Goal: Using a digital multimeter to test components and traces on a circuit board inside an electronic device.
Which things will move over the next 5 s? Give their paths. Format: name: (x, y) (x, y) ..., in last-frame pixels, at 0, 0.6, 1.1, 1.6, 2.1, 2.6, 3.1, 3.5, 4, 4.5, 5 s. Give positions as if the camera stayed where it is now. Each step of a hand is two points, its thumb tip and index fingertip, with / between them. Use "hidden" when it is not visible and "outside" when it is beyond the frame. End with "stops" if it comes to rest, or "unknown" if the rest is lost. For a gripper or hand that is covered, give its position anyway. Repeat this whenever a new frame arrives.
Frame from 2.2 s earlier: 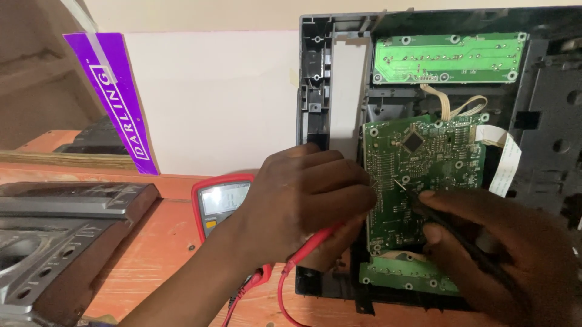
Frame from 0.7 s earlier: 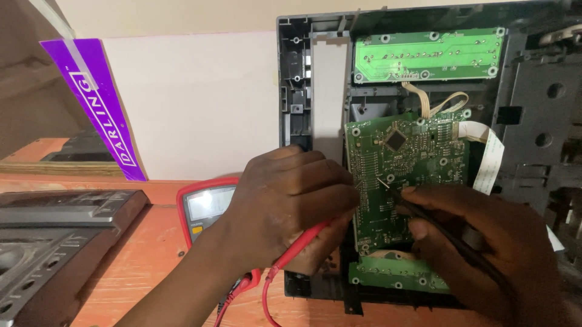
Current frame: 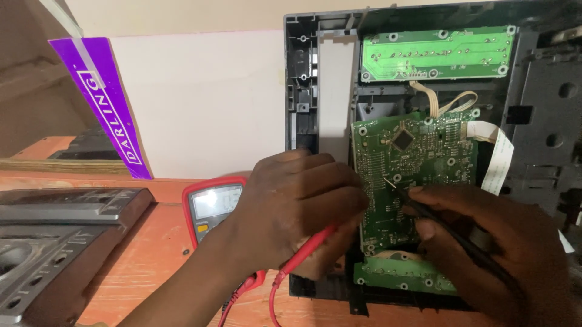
left hand: (348, 204)/(358, 209) (354, 202)/(359, 207) (349, 199)/(351, 212) (350, 198)/(350, 213) (349, 197)/(349, 210) (353, 202)/(350, 213) (355, 200)/(352, 211) (350, 201)/(350, 210) (355, 202)/(350, 213) (348, 205)/(345, 216) (352, 202)/(345, 217)
right hand: (418, 223)/(408, 192) (421, 226)/(414, 194) (419, 225)/(412, 195) (418, 225)/(410, 195) (423, 227)/(413, 199) stops

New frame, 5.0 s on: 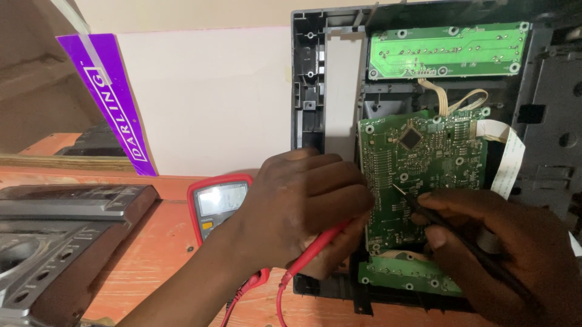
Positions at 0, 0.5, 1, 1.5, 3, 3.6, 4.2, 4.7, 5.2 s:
red multimeter probe: (324, 239) (322, 240) (322, 240) (326, 244) (328, 243) (331, 250) (335, 246) (332, 250) (331, 251)
black multimeter probe: (458, 235) (457, 235) (459, 238) (458, 239) (490, 237) (478, 263) stops
left hand: (359, 201)/(351, 216) (363, 198)/(349, 213) (352, 199)/(340, 218) (358, 208)/(348, 220) (353, 211)/(355, 221) (386, 204)/(374, 227) (383, 205)/(375, 227) (384, 206)/(374, 229) (388, 208)/(371, 229)
right hand: (429, 231)/(421, 200) (428, 229)/(422, 196) (426, 229)/(419, 199) (426, 232)/(423, 203) (462, 230)/(461, 198) (437, 245)/(444, 225) (431, 241)/(437, 245) (431, 240)/(435, 247) (434, 240)/(441, 259)

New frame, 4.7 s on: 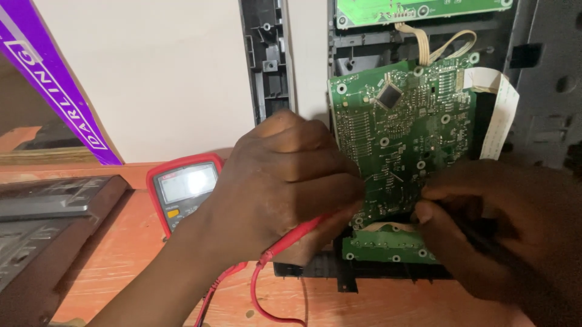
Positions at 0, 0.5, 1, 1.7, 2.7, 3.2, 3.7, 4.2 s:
red multimeter probe: (300, 232) (299, 232) (301, 233) (303, 238) (301, 248) (319, 266) (362, 266) (359, 266)
black multimeter probe: (466, 231) (466, 230) (468, 229) (465, 230) (513, 206) (466, 283) (465, 275) (455, 268)
left hand: (356, 176)/(348, 203) (361, 178)/(344, 204) (363, 177)/(342, 203) (357, 182)/(343, 206) (340, 182)/(327, 211) (384, 218)/(391, 198) (409, 239)/(408, 227) (400, 234)/(406, 220)
right hand: (416, 210)/(421, 216) (419, 209)/(428, 228) (421, 208)/(429, 226) (418, 211)/(423, 209) (479, 193)/(491, 167) (431, 271)/(431, 262) (443, 265)/(438, 224) (430, 265)/(423, 227)

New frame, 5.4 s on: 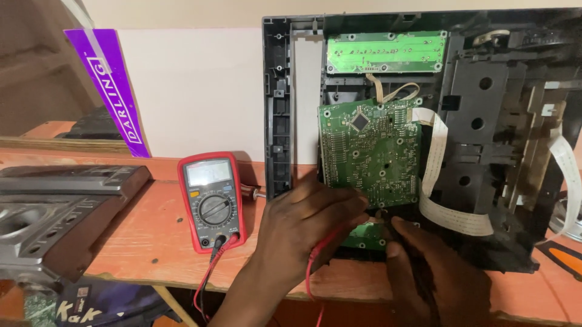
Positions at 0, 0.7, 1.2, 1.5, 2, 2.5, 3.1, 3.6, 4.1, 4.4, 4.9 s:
left hand: (360, 218)/(365, 204) (356, 221)/(365, 206) (359, 220)/(365, 204) (354, 218)/(367, 208) (361, 218)/(366, 202) (358, 214)/(366, 206) (362, 221)/(368, 201) (359, 223)/(371, 203) (359, 222)/(370, 203) (362, 222)/(372, 205) (365, 226)/(377, 211)

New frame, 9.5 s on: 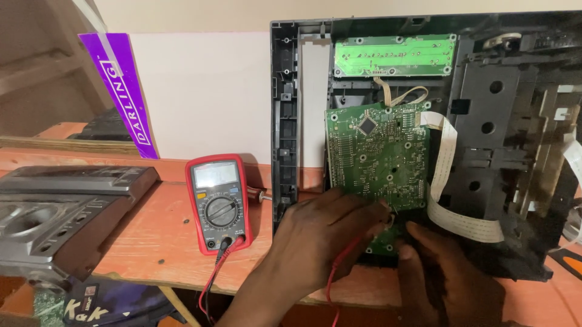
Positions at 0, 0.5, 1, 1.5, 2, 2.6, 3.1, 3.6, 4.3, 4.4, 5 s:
red multimeter probe: (352, 245) (353, 245) (353, 244) (352, 244) (350, 244) (387, 180) (390, 174) (388, 177) (391, 181) stops
black multimeter probe: (426, 261) (426, 261) (424, 261) (423, 261) (423, 261) (456, 261) (459, 237) (453, 239) (455, 244) stops
left hand: (377, 229)/(387, 210) (376, 231)/(389, 210) (373, 229)/(388, 212) (374, 229)/(386, 209) (373, 227)/(386, 208) (416, 176)/(425, 169) (403, 177)/(394, 185) (380, 175)/(378, 192) (393, 176)/(392, 194) (394, 176)/(403, 191) (395, 177)/(403, 192)
right hand: (408, 246)/(409, 227) (409, 245)/(409, 226) (406, 244)/(407, 227) (407, 244)/(405, 226) (403, 248)/(407, 225) (433, 242)/(431, 220) (440, 225)/(454, 212) (436, 230)/(452, 214) (436, 226)/(444, 213) (439, 227)/(447, 216) (440, 234)/(446, 221)

